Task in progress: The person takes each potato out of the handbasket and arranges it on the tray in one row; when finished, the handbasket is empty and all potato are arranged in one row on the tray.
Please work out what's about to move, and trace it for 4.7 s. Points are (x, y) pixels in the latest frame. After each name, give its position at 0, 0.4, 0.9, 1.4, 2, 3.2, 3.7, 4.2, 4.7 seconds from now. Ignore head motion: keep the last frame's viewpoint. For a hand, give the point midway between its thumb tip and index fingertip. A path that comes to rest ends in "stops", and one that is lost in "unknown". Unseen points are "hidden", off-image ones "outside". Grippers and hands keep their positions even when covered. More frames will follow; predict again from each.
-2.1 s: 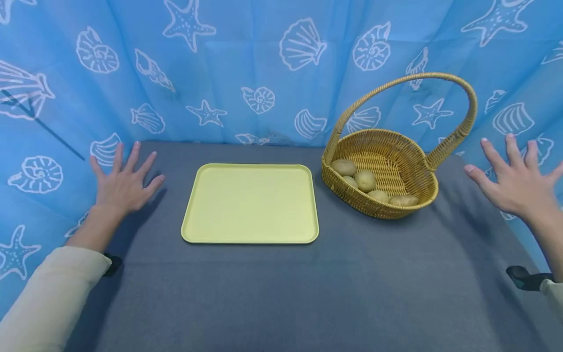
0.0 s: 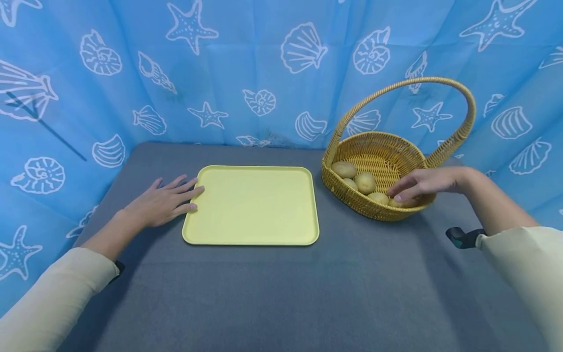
brown oblong potato: (402, 203) (402, 203) (398, 204) (397, 204) (394, 192) (276, 210) (224, 226) (203, 230) (204, 231)
right hand: (397, 196) (399, 195) (401, 202) (398, 204) (397, 188) (281, 208) (229, 223) (207, 227) (226, 226)

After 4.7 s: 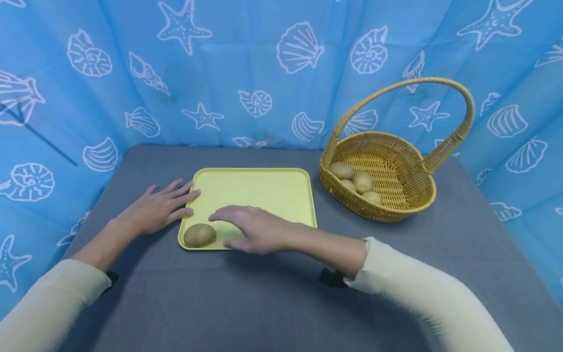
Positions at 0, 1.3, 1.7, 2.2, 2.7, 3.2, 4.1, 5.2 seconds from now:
small round potato: (372, 198) (372, 198) (372, 198) (372, 198) (372, 198) (371, 197) (370, 193) (330, 188)
right hand: (223, 231) (377, 190) (378, 197) (381, 195) (377, 194) (372, 195) (370, 190) (333, 185)

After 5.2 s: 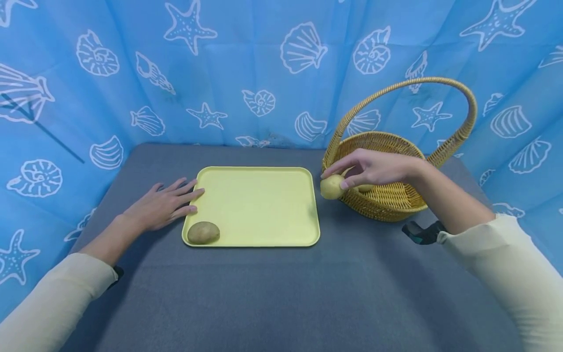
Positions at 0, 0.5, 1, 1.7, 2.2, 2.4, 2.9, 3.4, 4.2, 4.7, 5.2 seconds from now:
small round potato: (333, 187) (286, 212) (250, 227) (239, 231) (232, 232) stops
right hand: (335, 184) (287, 211) (251, 224) (242, 227) (236, 228) (237, 228) (277, 214) (346, 171) (379, 162) (370, 168) (368, 175)

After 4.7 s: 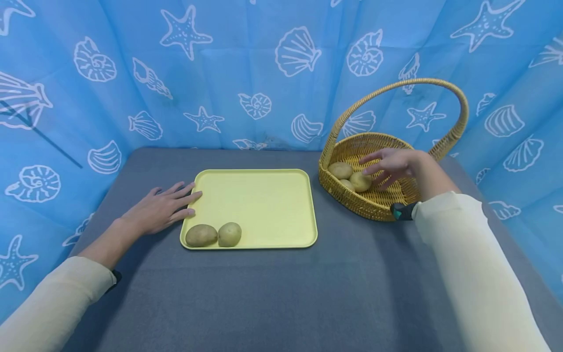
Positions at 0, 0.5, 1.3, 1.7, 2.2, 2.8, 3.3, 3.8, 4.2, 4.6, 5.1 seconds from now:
large yellowish potato: (360, 181) (360, 182) (362, 181) (365, 174) (356, 182) (316, 206) (284, 226) (262, 232) (252, 232) stops
right hand: (366, 168) (364, 176) (366, 178) (369, 170) (358, 179) (318, 208) (287, 226) (264, 232) (255, 229) (262, 224) (300, 197)

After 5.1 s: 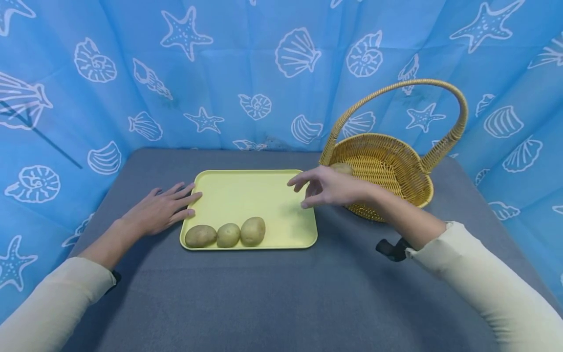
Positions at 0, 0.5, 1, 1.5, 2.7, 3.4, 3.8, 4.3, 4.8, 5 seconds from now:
small pale potato: (346, 185) (346, 185) (346, 185) (346, 185) (345, 184) (346, 181) (353, 180) (347, 173) (314, 205) (303, 216)
right hand: (300, 197) (340, 173) (354, 171) (357, 177) (348, 183) (351, 180) (358, 177) (353, 170) (319, 202) (308, 215)

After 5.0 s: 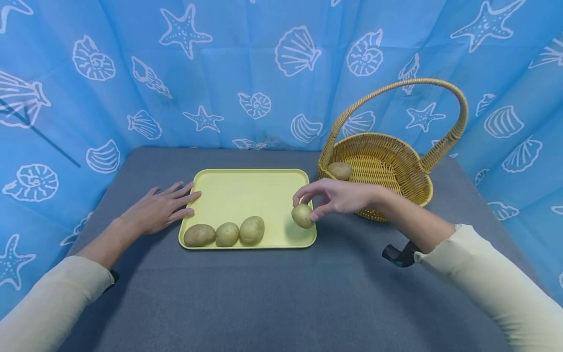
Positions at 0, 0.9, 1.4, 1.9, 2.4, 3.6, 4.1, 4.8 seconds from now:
small pale potato: (303, 215) (274, 235) stops
right hand: (307, 214) (282, 232) (285, 227) (315, 186) (352, 165) (352, 163) (347, 166) (344, 170)

